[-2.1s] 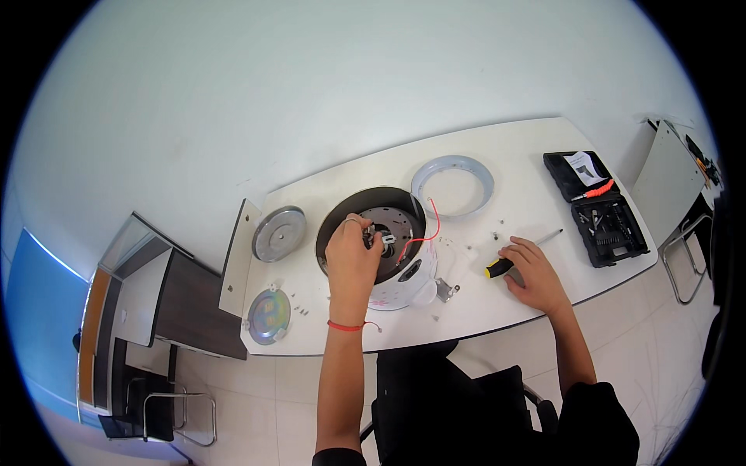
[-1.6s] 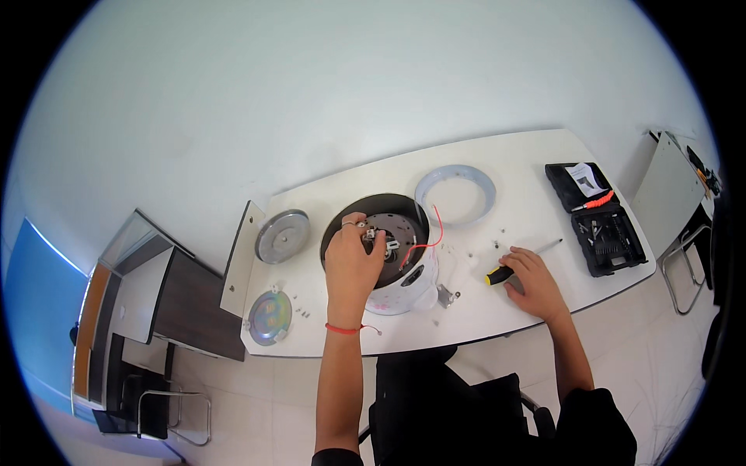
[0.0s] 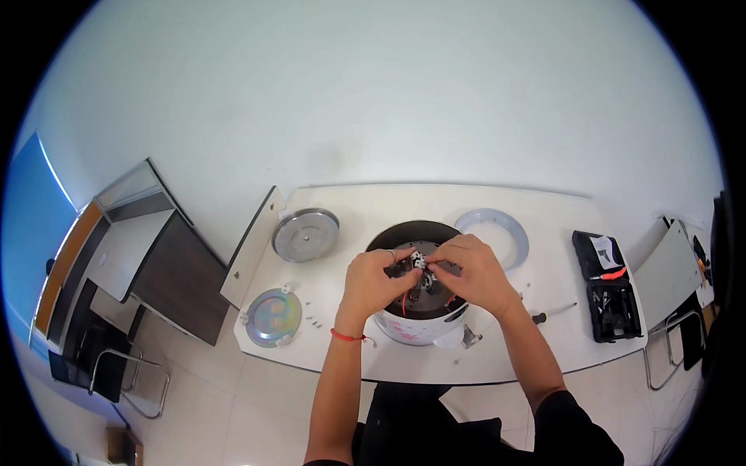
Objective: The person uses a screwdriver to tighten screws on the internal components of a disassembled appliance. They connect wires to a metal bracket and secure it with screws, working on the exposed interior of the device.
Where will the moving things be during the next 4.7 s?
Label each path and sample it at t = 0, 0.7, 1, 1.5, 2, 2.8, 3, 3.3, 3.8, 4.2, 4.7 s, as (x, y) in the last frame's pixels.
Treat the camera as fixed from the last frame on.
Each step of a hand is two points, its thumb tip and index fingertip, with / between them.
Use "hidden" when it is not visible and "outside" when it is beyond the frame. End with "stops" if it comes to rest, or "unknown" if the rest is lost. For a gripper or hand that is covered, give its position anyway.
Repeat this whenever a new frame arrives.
white rice cooker body: (418, 281) (418, 281) (418, 281) (418, 281) (419, 280) (418, 280) (419, 279) (424, 281) (433, 288) stops
slotted metal bracket: (416, 263) (417, 265) (418, 265) (401, 256) (404, 257) (389, 247) (399, 225) (389, 220) (405, 257) (408, 249) (392, 213)
left hand: (417, 275)/(408, 252) (415, 273)/(412, 257) (409, 268)/(411, 256) (390, 255)/(409, 245) (389, 258)/(405, 250) (390, 253)/(391, 246) (392, 237)/(388, 232) (394, 231)/(384, 228) (405, 263)/(405, 254) (410, 257)/(405, 251) (401, 218)/(401, 220)
right hand: (434, 269)/(433, 260) (432, 267)/(429, 262) (431, 268)/(432, 263) (437, 271)/(435, 261) (468, 251)/(467, 246) (472, 252)/(468, 231) (470, 247)/(467, 226) (466, 243)/(457, 218) (450, 237)/(429, 211) (431, 235)/(413, 216) (424, 277)/(425, 275)

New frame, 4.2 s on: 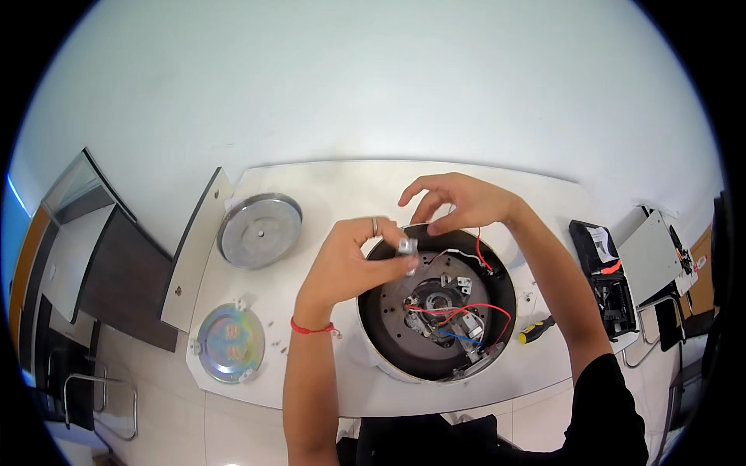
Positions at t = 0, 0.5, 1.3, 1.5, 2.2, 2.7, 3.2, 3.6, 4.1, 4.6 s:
slotted metal bracket: (408, 253) (381, 201) (385, 195) (385, 195) (387, 194) (395, 200) (413, 267) (421, 287) stops
left hand: (411, 264)/(404, 256) (394, 209)/(391, 210) (398, 215)/(387, 218) (398, 217)/(386, 219) (396, 218)/(383, 217) (401, 223)/(390, 219) (406, 278)/(405, 268) (406, 293)/(410, 282) (410, 291)/(409, 277) (414, 301)/(412, 280)
right hand: (432, 231)/(407, 204) (434, 292)/(432, 288) (425, 294)/(444, 288) (429, 293)/(445, 289) (433, 310)/(426, 307) (443, 311)/(431, 305) (473, 280)/(455, 253) (441, 289)/(431, 279) (432, 284)/(425, 276) (437, 290)/(428, 281)

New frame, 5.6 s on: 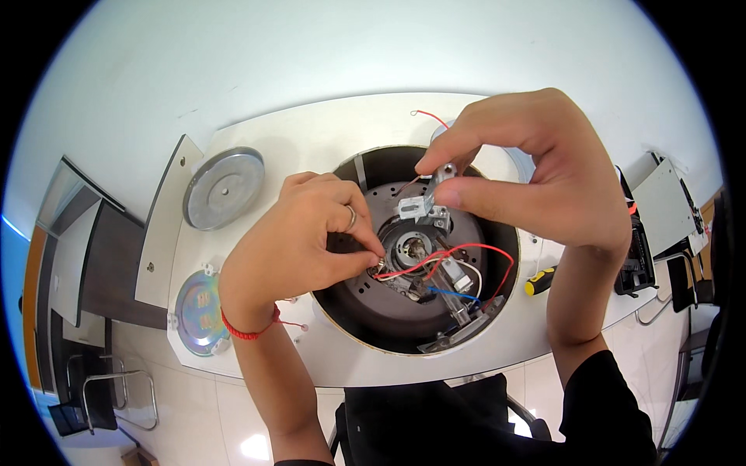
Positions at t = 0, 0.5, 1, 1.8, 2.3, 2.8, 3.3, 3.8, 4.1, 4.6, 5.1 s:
slotted metal bracket: (428, 195) (414, 215) (405, 232) (385, 235) (388, 238) (400, 207) (394, 215) (380, 239) (379, 239) (387, 246) (396, 244)
right hand: (448, 196)/(431, 171) (427, 213)/(418, 191) (418, 224)/(409, 203) (394, 226)/(384, 214) (396, 228)/(378, 214) (428, 194)/(407, 186) (409, 207)/(393, 197) (387, 226)/(378, 214) (391, 226)/(386, 217) (406, 238)/(412, 235) (410, 233)/(417, 233)

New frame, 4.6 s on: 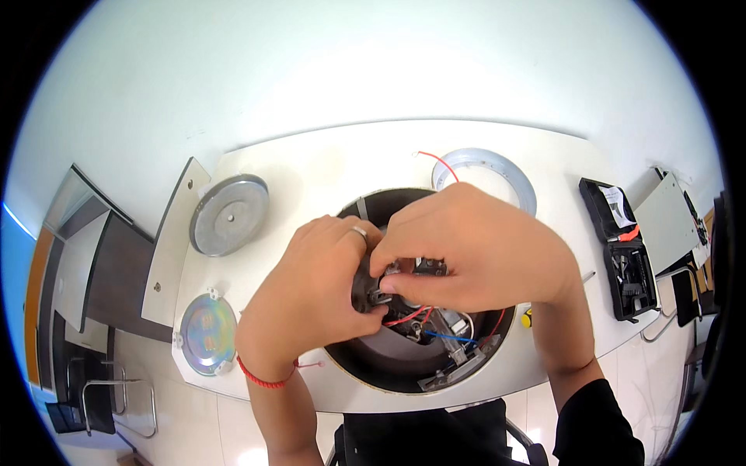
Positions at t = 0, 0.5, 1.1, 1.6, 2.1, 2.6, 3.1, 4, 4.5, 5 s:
slotted metal bracket: (384, 288) (392, 286) (386, 284) (384, 284) (393, 289) (394, 290) (394, 291) (403, 281) stops
left hand: (378, 306)/(375, 267) (378, 311)/(377, 270) (377, 307)/(379, 270) (374, 309)/(375, 269) (377, 308)/(376, 265) (370, 287)/(381, 270) (399, 298)/(389, 276) (401, 295)/(391, 275) stops
right hand: (401, 282)/(408, 277) (405, 277)/(413, 276) (401, 280)/(411, 276) (400, 279)/(413, 274) (419, 279)/(406, 273) (422, 282)/(415, 272) (422, 283)/(424, 269) (451, 262)/(447, 256) (448, 265)/(447, 261) (450, 269)/(450, 262)

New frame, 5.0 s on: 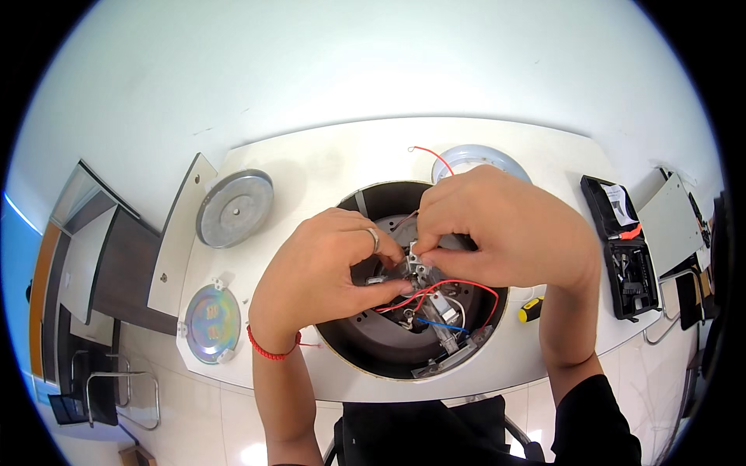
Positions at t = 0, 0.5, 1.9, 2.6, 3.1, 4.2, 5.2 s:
black and yellow screwdriver: (535, 308) (535, 308) (629, 313) (621, 401) (615, 394) (607, 327) (545, 122)
small screw: hidden hidden (432, 384) (487, 440) (479, 427) (457, 325) (436, 244)
left hand: (397, 288)/(389, 264) (250, 265)/(258, 235) (418, 394)/(420, 383) (479, 444)/(477, 434) (474, 432)/(470, 425) (414, 367)/(393, 323) (403, 281)/(439, 234)
right hand: (442, 260)/(442, 253) (445, 243)/(421, 215) (616, 306)/(637, 286) (662, 381)/(676, 336) (656, 381)/(670, 334) (647, 323)/(642, 296) (595, 65)/(558, 44)

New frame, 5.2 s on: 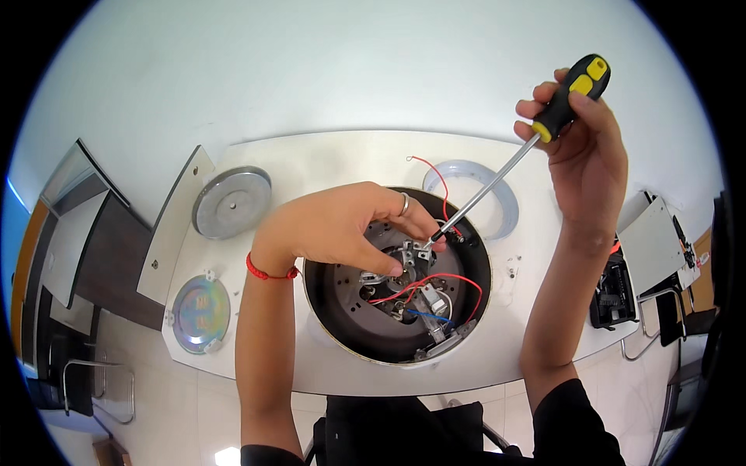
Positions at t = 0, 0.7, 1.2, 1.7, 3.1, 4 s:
black and yellow screwdriver: (530, 143) (522, 150) (517, 151) stops
left hand: (396, 277)/(430, 237) (400, 278)/(417, 249) (397, 279)/(417, 250) (399, 280)/(419, 249) stops

